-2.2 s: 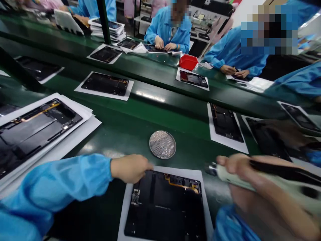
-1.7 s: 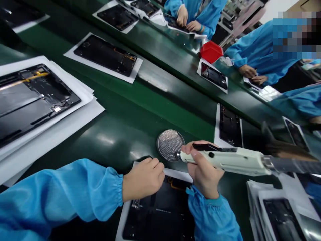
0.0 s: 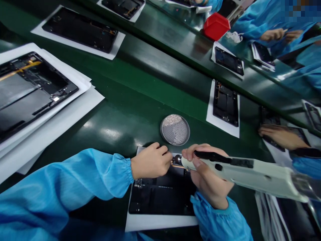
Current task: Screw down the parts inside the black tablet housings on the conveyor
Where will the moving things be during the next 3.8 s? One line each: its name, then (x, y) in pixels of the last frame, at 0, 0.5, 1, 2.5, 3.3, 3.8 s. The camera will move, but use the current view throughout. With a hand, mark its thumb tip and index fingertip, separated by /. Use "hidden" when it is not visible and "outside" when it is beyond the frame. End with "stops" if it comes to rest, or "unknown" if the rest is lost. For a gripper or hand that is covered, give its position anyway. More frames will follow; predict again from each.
pale green electric screwdriver: (243, 173) (240, 171) (236, 169) (234, 139) (243, 153) (230, 164)
left hand: (170, 162)/(165, 160) (169, 163)/(164, 161) (168, 166)/(163, 164) (172, 172)/(168, 162) (172, 171)/(168, 161) (172, 169)/(167, 163)
right hand: (193, 158)/(199, 151) (193, 158)/(198, 150) (190, 157)/(195, 150) (195, 133)/(202, 126) (203, 145)/(212, 135) (189, 157)/(193, 147)

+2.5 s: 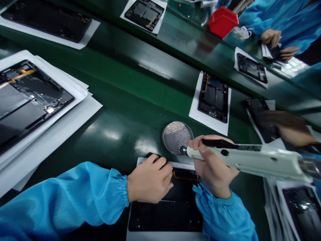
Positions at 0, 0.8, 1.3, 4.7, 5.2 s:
pale green electric screwdriver: (246, 158) (259, 179) (242, 190) hidden (311, 172)
black tablet housing on white paper sheet: (166, 201) (166, 201) (164, 202) (94, 38) (94, 38)
black tablet housing on white paper sheet: (214, 98) (214, 98) (214, 98) hidden (178, 208)
right hand: (200, 146)/(208, 139) (210, 161)/(220, 153) (193, 173)/(198, 165) unknown

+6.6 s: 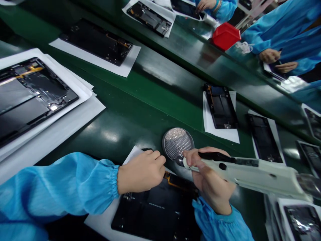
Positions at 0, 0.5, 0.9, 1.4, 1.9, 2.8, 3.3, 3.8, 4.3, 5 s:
pale green electric screwdriver: (246, 173) (278, 205) (262, 221) (246, 207) (243, 206) (242, 205) (249, 209) (250, 180) (246, 178) (235, 197)
left hand: (160, 170)/(155, 173) (165, 173)/(164, 172) (166, 174)/(161, 172) (164, 180)/(157, 178) (163, 181)/(157, 179) (163, 181)/(157, 179) (163, 181)/(158, 178) (165, 184)/(161, 179) (164, 182)/(161, 178) (163, 180)/(158, 177)
right hand: (196, 157)/(204, 151) (224, 179)/(235, 169) (201, 188)/(210, 177) (190, 182)/(200, 173) (190, 181)/(198, 171) (190, 181)/(198, 173) (196, 183)/(205, 174) (203, 161)/(211, 155) (203, 160)/(211, 154) (188, 177)/(193, 168)

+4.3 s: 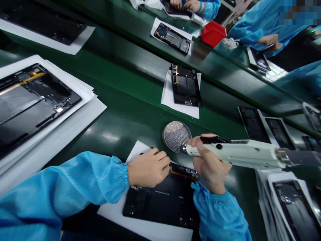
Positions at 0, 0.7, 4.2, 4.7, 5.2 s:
pale green electric screwdriver: (235, 153) (226, 167) outside hidden hidden
black tablet housing on white paper sheet: (160, 194) (159, 193) (81, 32) stops
black tablet housing on white paper sheet: (186, 85) (186, 85) (155, 67) (238, 109) (183, 204)
left hand: (167, 170)/(164, 168) (166, 168)/(161, 167) (156, 58)/(148, 56) (235, 97)/(227, 100) (152, 170)/(165, 161)
right hand: (199, 144)/(205, 138) (187, 159)/(190, 150) outside unknown

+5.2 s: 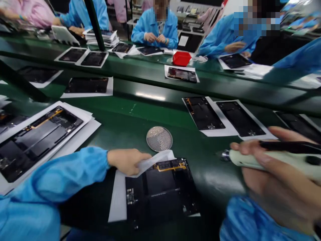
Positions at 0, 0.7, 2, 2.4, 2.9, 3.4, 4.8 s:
pale green electric screwdriver: hidden (189, 134) (182, 148) (181, 150) (178, 151) (177, 152) (180, 131)
black tablet housing on white paper sheet: (160, 192) (154, 192) (153, 190) (152, 191) (152, 191) (151, 190) (153, 186)
left hand: (139, 170)/(152, 163) (147, 174)/(147, 171) (152, 164)/(153, 164) (154, 167)/(153, 167) (154, 173)/(149, 175) (153, 173)/(151, 171) (153, 162)/(152, 167)

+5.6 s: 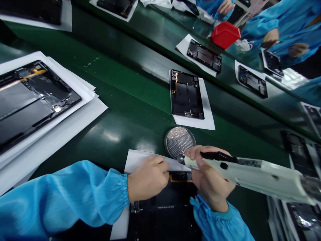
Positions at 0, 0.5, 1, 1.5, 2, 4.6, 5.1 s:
pale green electric screwdriver: (248, 174) (242, 174) (244, 175) (241, 193) (231, 190) hidden hidden
black tablet housing on white paper sheet: (163, 207) (161, 208) (162, 206) (164, 202) (162, 203) (97, 32) (97, 32)
black tablet housing on white paper sheet: (187, 94) (187, 94) (187, 94) (187, 94) (187, 94) (159, 69) (222, 86)
left hand: (169, 175)/(161, 178) (166, 173)/(159, 175) (165, 173)/(159, 175) (168, 171)/(161, 174) (169, 173)/(162, 175) (132, 73)/(131, 74) (215, 83)/(209, 85)
right hand: (197, 158)/(205, 152) (195, 157)/(204, 151) (197, 158)/(205, 151) (196, 178)/(202, 168) (188, 175)/(192, 167) unknown

